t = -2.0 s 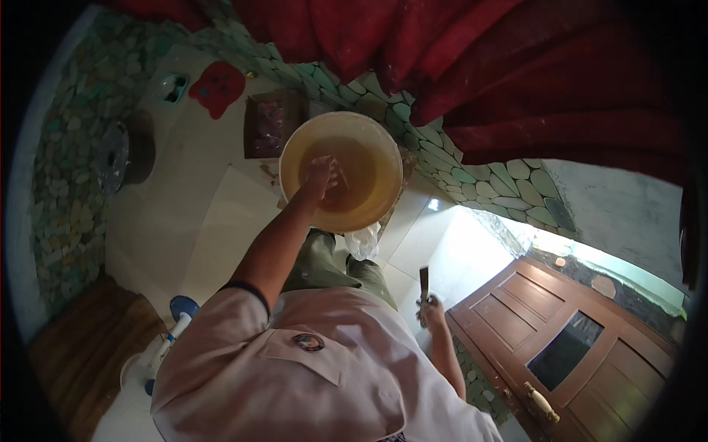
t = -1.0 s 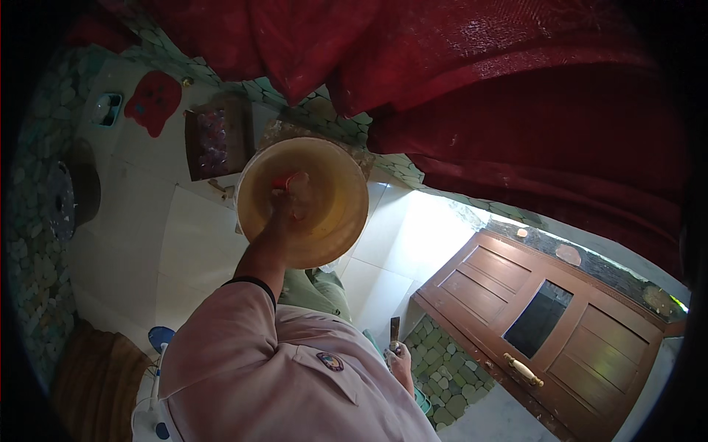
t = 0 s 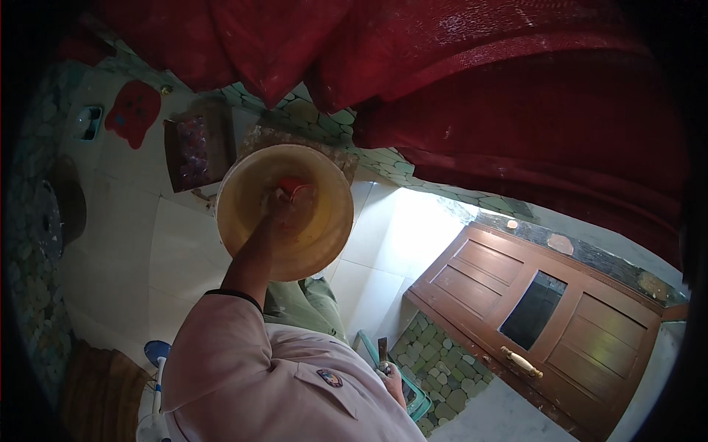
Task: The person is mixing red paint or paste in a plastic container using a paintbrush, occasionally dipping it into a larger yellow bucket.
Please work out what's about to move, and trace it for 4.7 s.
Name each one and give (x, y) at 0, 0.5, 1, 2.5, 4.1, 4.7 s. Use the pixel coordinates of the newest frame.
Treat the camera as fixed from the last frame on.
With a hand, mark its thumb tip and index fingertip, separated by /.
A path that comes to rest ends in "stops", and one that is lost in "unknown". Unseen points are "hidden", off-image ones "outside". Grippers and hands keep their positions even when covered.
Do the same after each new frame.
red plastic container: (294, 202) (295, 210) (287, 207) (281, 199) (290, 225) (302, 249)
wooden-handled scraper: (384, 357) (379, 360) (376, 357) (409, 277) (444, 354) (435, 366)
left hand: (292, 208)/(283, 197) (292, 209)/(278, 185) (297, 207)/(277, 189) (256, 200)/(268, 188) (262, 203)/(303, 193) (274, 220)/(319, 204)
right hand: (377, 370)/(382, 363) (372, 373)/(378, 365) (369, 370)/(374, 363) (403, 308)/(415, 285) (485, 363)/(484, 329) (466, 377)/(462, 356)

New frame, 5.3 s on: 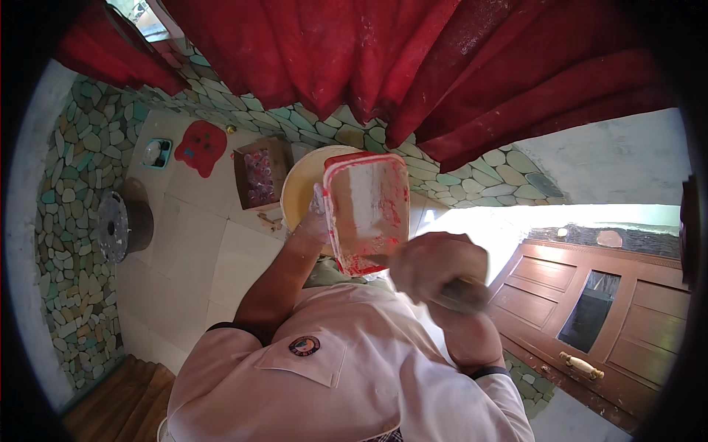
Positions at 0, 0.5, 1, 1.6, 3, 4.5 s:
red plastic container: (367, 212) (378, 215) (347, 196) (348, 204) (355, 206) (389, 221)
wooden-handled scraper: (434, 281) (417, 243) (407, 237) (419, 234) (437, 224) (495, 215)
left hand: (316, 165)/(384, 163) (356, 192)/(386, 172) (351, 187)/(364, 164) (326, 179)/(365, 169) (363, 184)/(390, 175) (393, 206)/(405, 190)
right hand: (482, 350)/(428, 292) (438, 278)/(407, 248) (443, 240)/(432, 240) (462, 220)/(447, 228) (464, 205)/(454, 221) (558, 270)/(468, 220)

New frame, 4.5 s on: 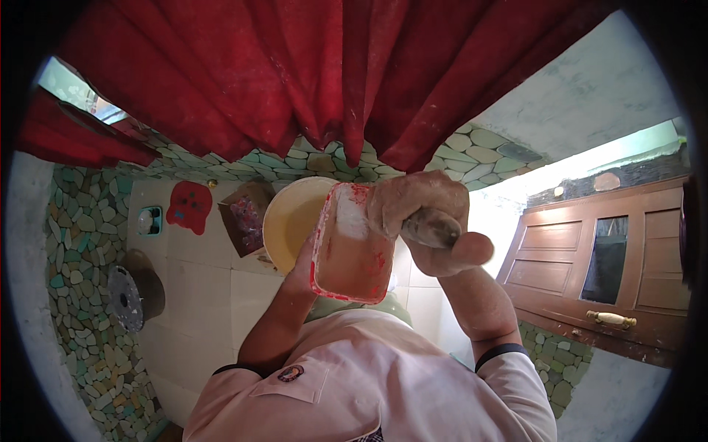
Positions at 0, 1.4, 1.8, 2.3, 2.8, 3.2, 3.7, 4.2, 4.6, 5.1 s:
red plastic container: (354, 243) (361, 243) (366, 248) (362, 240) (358, 242) (356, 249) (357, 253) (352, 256) (354, 260) (335, 237)
wooden-handled scraper: (412, 223) (395, 225) (375, 211) (370, 206) (358, 198) (351, 208) (358, 215) (378, 199) (358, 231) (372, 196)
left hand: (352, 229)/(363, 209) (335, 222)/(361, 216) (340, 221)/(366, 215) (340, 216)/(368, 210) (340, 218)/(364, 212) (332, 226)/(357, 224) (336, 237)/(349, 220) (327, 230)/(353, 226) (333, 225)/(355, 221) (317, 220)/(342, 213)
right hand: (492, 265)/(397, 232) (439, 232)/(390, 234) (379, 192)/(375, 215) (374, 181)/(366, 213) (366, 173)/(354, 201) (374, 182)/(350, 209) (381, 183)/(356, 213) (425, 146)/(384, 183) (365, 223)/(359, 238) (435, 152)/(385, 179)

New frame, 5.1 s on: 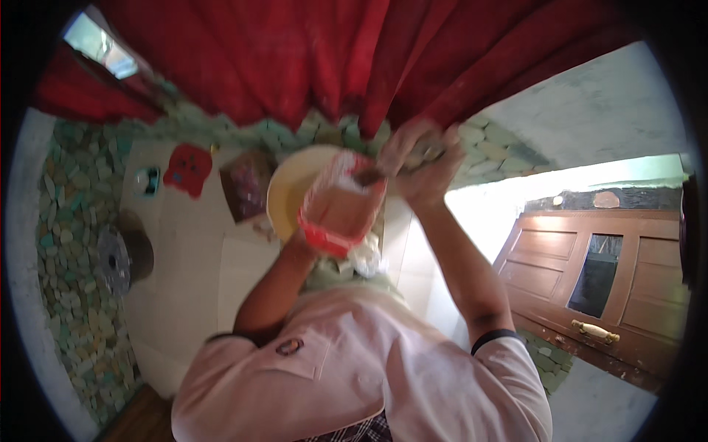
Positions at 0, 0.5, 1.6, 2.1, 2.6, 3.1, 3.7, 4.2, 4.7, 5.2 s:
red plastic container: (343, 206) (350, 216) (324, 206) (316, 187) (317, 171) (307, 181) (323, 193) (347, 208) (357, 221) (357, 217)
wooden-handled scraper: (396, 165) (391, 178) (452, 209) (462, 208) (451, 198) (447, 195) (400, 219) (386, 180) (382, 180) (388, 183)
left hand: (327, 187)/(353, 183) (315, 193)/(343, 190) (302, 203)/(315, 212) (326, 186)/(298, 167) (321, 188)/(292, 152) (275, 172)/(301, 152) (314, 174)/(329, 155) (329, 178)/(352, 169) (344, 194)/(371, 176) (336, 185)/(369, 171)
right hand: (464, 131)/(410, 149) (472, 139)/(409, 161) (541, 198)/(491, 207) (543, 203)/(498, 209) (534, 186)/(490, 194) (552, 194)/(500, 197) (531, 253)/(446, 245) (441, 179)/(399, 197) (400, 155)/(384, 183) (414, 178)/(395, 196)

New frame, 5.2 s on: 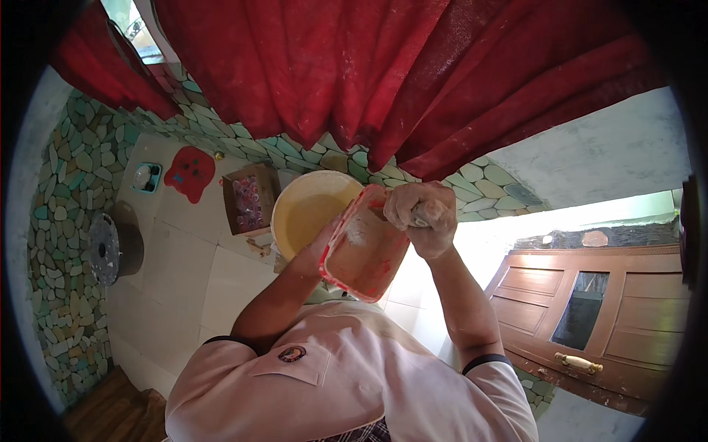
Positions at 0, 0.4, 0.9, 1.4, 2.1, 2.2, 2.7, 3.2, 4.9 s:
wooden-handled scraper: (405, 214) (410, 218) (423, 224) (408, 224) (411, 226) (406, 227) (396, 228) (386, 222) (383, 219)
left hand: (350, 211)/(380, 202) (356, 214)/(380, 207) (354, 202)/(386, 209) (358, 209)/(383, 201) (360, 218)/(384, 213) (358, 216)/(385, 213) (366, 218)/(383, 211) (349, 219)/(368, 208) (350, 231)/(368, 223)
right hand: (430, 212)/(407, 226) (472, 213)/(425, 224) (478, 223)/(434, 232) (434, 215)/(412, 232) (449, 215)/(416, 232) (445, 212)/(414, 231) (423, 210)/(402, 232) (412, 206)/(392, 225) (404, 192)/(391, 217)

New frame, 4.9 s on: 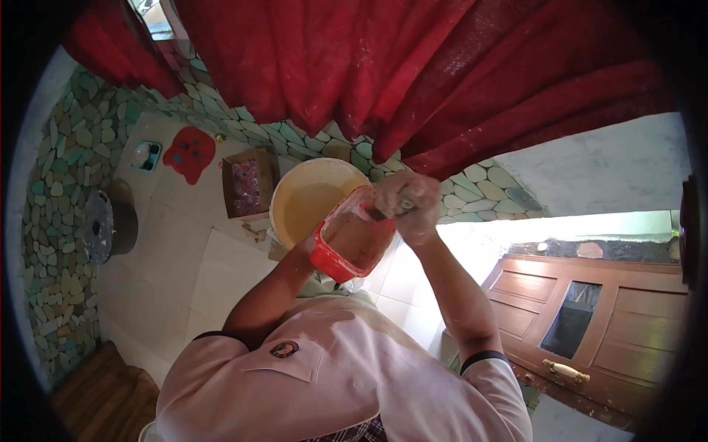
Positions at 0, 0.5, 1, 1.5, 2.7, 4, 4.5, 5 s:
wooden-handled scraper: (391, 209) (381, 206) (382, 199) (374, 207) (385, 204) (397, 213) (384, 208) (389, 190)
left hand: (351, 220)/(369, 214) (346, 220)/(368, 216) (342, 220)/(359, 213) (337, 211)/(360, 209) (344, 212)/(362, 207) (348, 202)/(373, 198) (355, 207)/(377, 202) (350, 204)/(368, 200)
right hand: (414, 183)/(397, 208) (394, 177)/(384, 206) (401, 168)/(377, 199) (390, 188)/(373, 214) (423, 189)/(393, 213) (420, 206)/(405, 223) (403, 187)/(387, 210) (405, 162)/(386, 189)

